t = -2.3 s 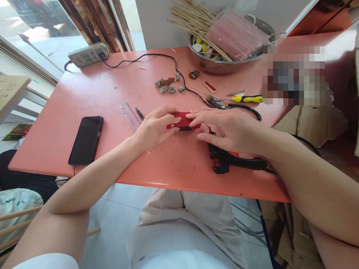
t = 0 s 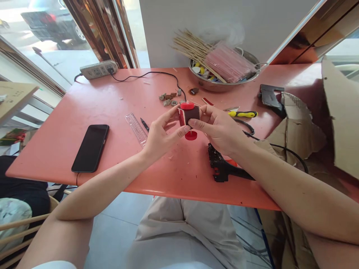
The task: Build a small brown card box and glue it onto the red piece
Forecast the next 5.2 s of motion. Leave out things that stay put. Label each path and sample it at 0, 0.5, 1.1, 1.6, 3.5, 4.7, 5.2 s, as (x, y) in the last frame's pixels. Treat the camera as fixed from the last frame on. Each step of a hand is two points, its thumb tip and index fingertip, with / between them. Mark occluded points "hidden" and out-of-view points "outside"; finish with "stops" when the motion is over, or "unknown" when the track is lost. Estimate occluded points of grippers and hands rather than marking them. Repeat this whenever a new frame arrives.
red and brown card box with red wheels: (190, 117) (181, 120) (183, 127) stops
black hot glue gun: (223, 167) (223, 167) (223, 167) (223, 167) (246, 145) (225, 122) (226, 124)
left hand: (192, 127)/(185, 104) (174, 127)/(186, 106) (175, 134)/(182, 123) (177, 134)/(184, 122) (186, 118)/(179, 124) (185, 117)/(175, 128) (186, 117)/(176, 129)
right hand: (180, 123)/(196, 119) (188, 126)/(187, 110) (193, 133)/(188, 124) (193, 133)/(191, 129) (232, 150)/(230, 148) (215, 130)/(217, 141) (216, 131)/(219, 144)

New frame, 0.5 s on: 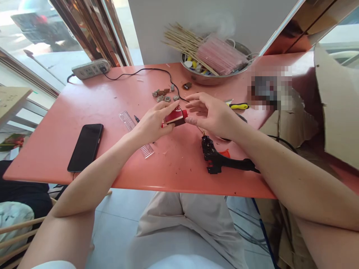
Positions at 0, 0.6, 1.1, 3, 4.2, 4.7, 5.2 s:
red and brown card box with red wheels: (175, 116) (177, 122) stops
black hot glue gun: (217, 158) (217, 158) (217, 158) (236, 136) (215, 114) (216, 116) (218, 121)
left hand: (168, 123)/(179, 101) (170, 130)/(176, 119) (171, 129)/(178, 118) (179, 113)/(174, 119) (178, 112)/(170, 124) (178, 112)/(171, 125) (177, 113)/(168, 125)
right hand: (181, 121)/(180, 105) (187, 128)/(182, 119) (187, 128)/(184, 124) (222, 141)/(223, 140) (205, 122)/(210, 134) (206, 124)/(212, 137) (207, 128)/(215, 139)

